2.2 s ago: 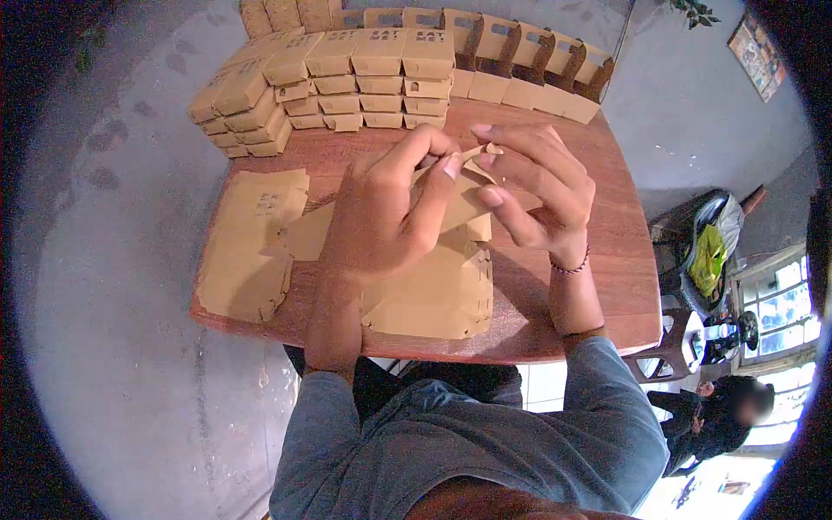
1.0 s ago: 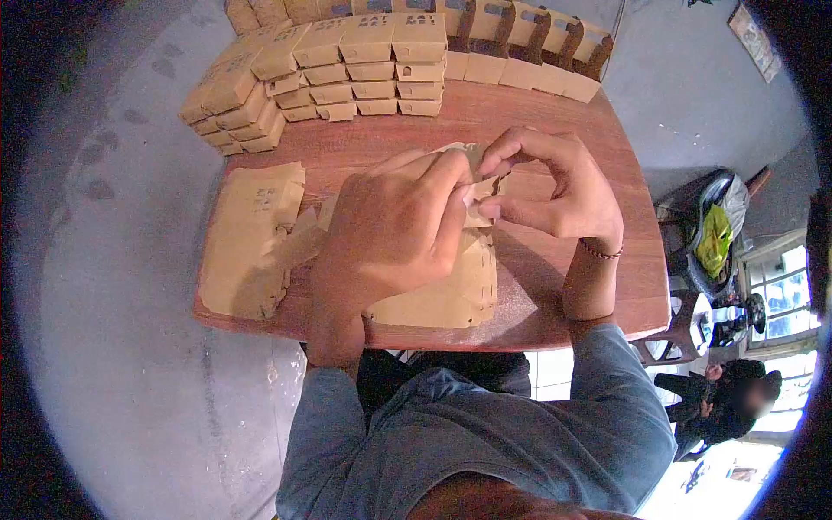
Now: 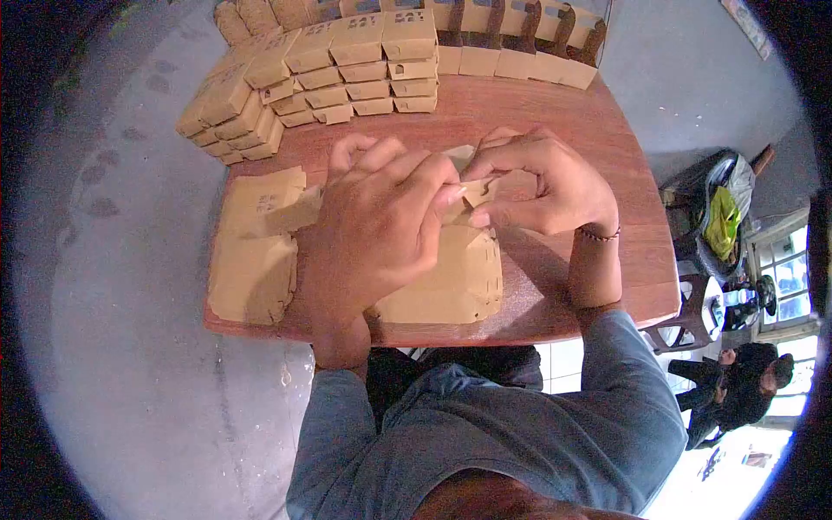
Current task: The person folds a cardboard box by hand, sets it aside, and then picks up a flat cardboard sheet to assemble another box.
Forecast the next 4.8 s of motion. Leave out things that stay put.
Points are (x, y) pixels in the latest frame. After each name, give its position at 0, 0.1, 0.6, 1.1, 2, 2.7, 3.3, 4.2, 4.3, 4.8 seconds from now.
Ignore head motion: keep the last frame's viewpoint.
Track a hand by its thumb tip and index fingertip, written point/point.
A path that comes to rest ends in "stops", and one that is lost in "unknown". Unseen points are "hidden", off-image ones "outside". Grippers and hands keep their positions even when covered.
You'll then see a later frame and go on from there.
brown cardboard food box: (410, 192) (410, 190) (409, 163) (421, 88) (478, 133) (479, 149) (480, 153) (472, 153) (476, 149) (478, 146)
left hand: (445, 189)/(438, 180) (452, 192)/(442, 184) (448, 197)/(450, 178) (411, 133)/(332, 75) (414, 125)/(413, 105) (419, 172)/(431, 163) (418, 182)/(434, 168) (431, 167)/(430, 141) (434, 160)/(431, 137) (426, 157)/(400, 144)
right hand: (475, 211)/(466, 181) (472, 217)/(468, 188) (456, 209)/(469, 186) (464, 161)/(473, 152) (465, 149)/(464, 113) (469, 157)/(448, 132) (465, 161)/(443, 138) (457, 165)/(452, 129) (461, 161)/(460, 128) (460, 167)/(450, 146)

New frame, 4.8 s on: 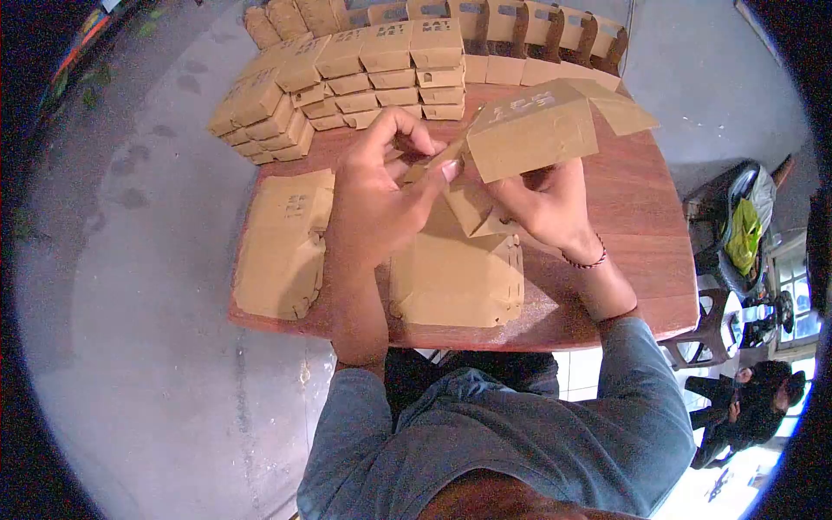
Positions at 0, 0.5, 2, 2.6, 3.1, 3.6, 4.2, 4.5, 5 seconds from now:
brown cardboard food box: (501, 153) (479, 128) (342, 73) (410, 72) (461, 110) (411, 99) (424, 95) (414, 91) (390, 84)
left hand: (452, 162)/(428, 149) (444, 160)/(410, 165) (291, 118)/(270, 109) (350, 97)/(350, 88) (449, 123)/(432, 111) (444, 128)/(450, 114) (460, 139)/(453, 137) (453, 138)/(456, 125) (420, 134)/(430, 99)
right hand: (483, 173)/(474, 153) (474, 161)/(485, 117) (559, 102)/(575, 55) (561, 98)/(572, 78) (516, 163)/(509, 141) (487, 187)/(475, 162) (490, 157)/(503, 151) (488, 163)/(490, 144) (456, 197)/(435, 120)

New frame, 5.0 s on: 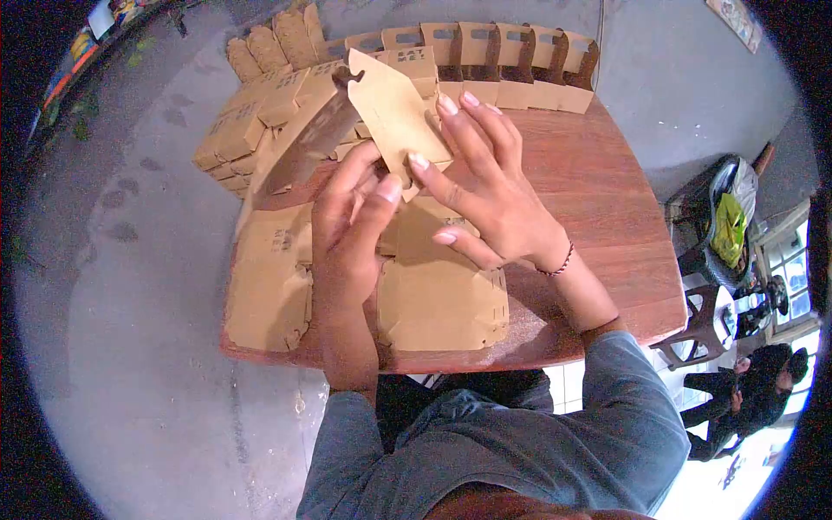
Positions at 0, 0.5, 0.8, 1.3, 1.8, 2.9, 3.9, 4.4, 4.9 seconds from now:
brown cardboard food box: (364, 127) (408, 134) (429, 171) (425, 190) (422, 192) (423, 189) (412, 160) (393, 169) (426, 150)
left hand: (394, 176)/(402, 141) (450, 210)/(451, 166) (456, 226)/(457, 189) (431, 171)/(430, 165) (437, 185)/(435, 179) (460, 191)/(447, 167) (471, 198)/(454, 169) (426, 202)/(414, 177) (456, 204)/(454, 173)
right hand: (432, 232)/(408, 160) (479, 147)/(490, 88) (489, 142)/(489, 124) (471, 174)/(474, 160) (480, 210)/(474, 194) (462, 202)/(496, 204) (471, 200)/(491, 207) (468, 215)/(475, 214) (459, 224)/(488, 171)

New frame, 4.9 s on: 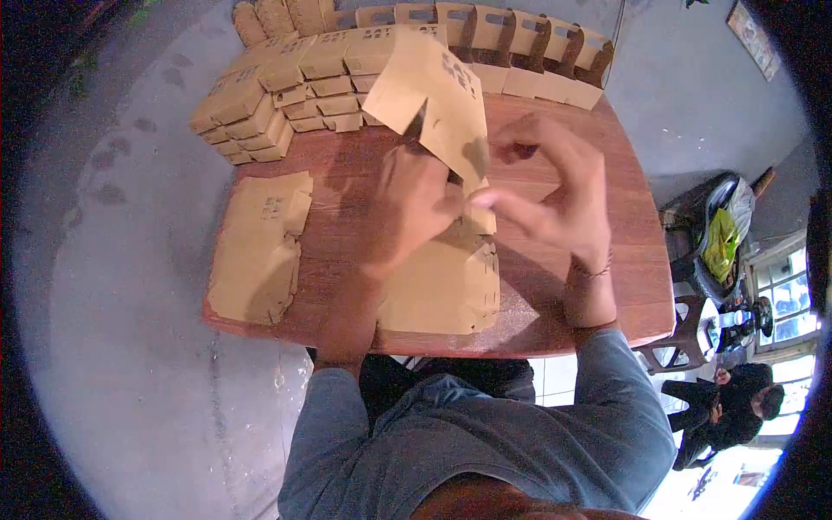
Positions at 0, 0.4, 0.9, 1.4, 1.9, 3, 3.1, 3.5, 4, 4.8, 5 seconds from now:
brown cardboard food box: (435, 123) (442, 127) (468, 142) (450, 186) (432, 172) (440, 168) (444, 169) (431, 176) (432, 203) (456, 170) (453, 177)
left hand: (461, 181)/(463, 150) (484, 179)/(477, 159) (482, 176)/(477, 160) (403, 90)/(425, 92) (426, 139)/(425, 121) (442, 159)/(428, 120) (447, 154)/(430, 115) (444, 158)/(428, 136) (451, 159)/(423, 123) (344, 104)/(310, 85) (344, 104)/(351, 98)
right hand: (469, 201)/(503, 150) (472, 158)/(485, 140) (513, 118)/(522, 122) (480, 161)/(488, 157) (477, 145)/(487, 144) (469, 167)/(487, 167) (469, 168)/(486, 168) (458, 151)/(485, 138) (463, 151)/(466, 126) (555, 91)/(539, 77) (558, 95)/(540, 77)

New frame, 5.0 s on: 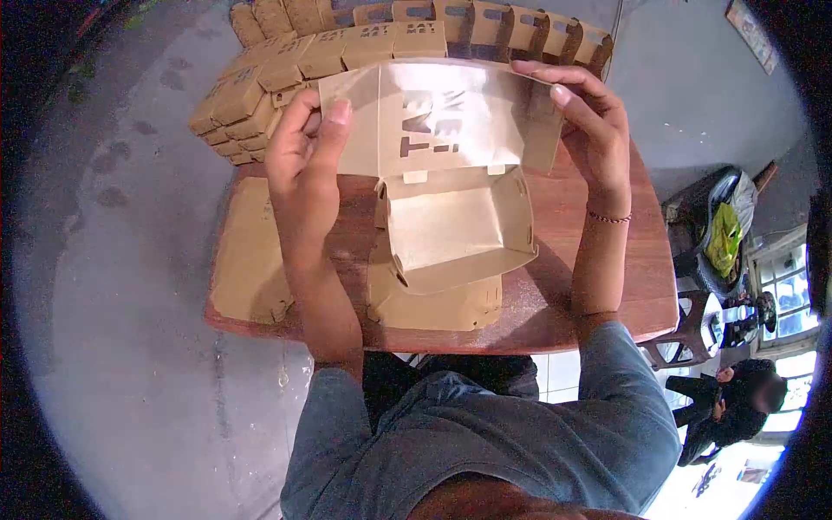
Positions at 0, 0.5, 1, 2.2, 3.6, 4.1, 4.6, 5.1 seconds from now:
brown cardboard food box: (451, 172) (423, 179) (450, 170) (470, 177) (464, 171) (461, 199) (473, 200) (432, 188)
left hand: (339, 101)/(346, 95) (373, 112)/(366, 111) (425, 139)/(425, 120) (449, 146)/(437, 133) (438, 146)/(422, 140) (460, 154)/(436, 108) (468, 168)/(443, 107) (389, 131)/(371, 86)
right hand: (556, 88)/(537, 69) (507, 134)/(494, 161) (503, 114)/(491, 125) (476, 147)/(482, 141) (456, 151)/(457, 152) (451, 170)/(449, 164) (461, 151)/(452, 152) (532, 149)/(564, 84)

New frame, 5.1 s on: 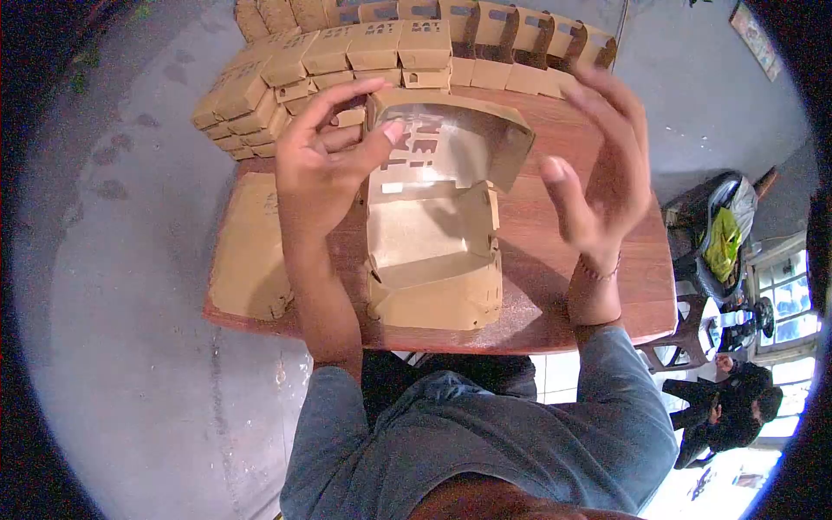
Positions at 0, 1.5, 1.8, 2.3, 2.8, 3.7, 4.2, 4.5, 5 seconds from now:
brown cardboard food box: (438, 186) (466, 166) (454, 152) (477, 124) (435, 120) (426, 123) (403, 123) (399, 128) (389, 140)
left hand: (396, 128)/(379, 82) (409, 143)/(379, 144) (387, 144)/(368, 148) (389, 229)/(363, 65) (325, 155)/(316, 84) (324, 123)/(299, 84) (341, 118)/(305, 77) (353, 111)/(313, 79) (339, 110)/(301, 85)
right hand: (540, 150)/(572, 86) (537, 170)/(533, 106) (517, 151)/(522, 90) (600, 71)/(569, 65) (521, 138)/(552, 68) (526, 151)/(530, 71) (468, 180)/(499, 92) (456, 189)/(479, 100) (442, 206)/(459, 118)

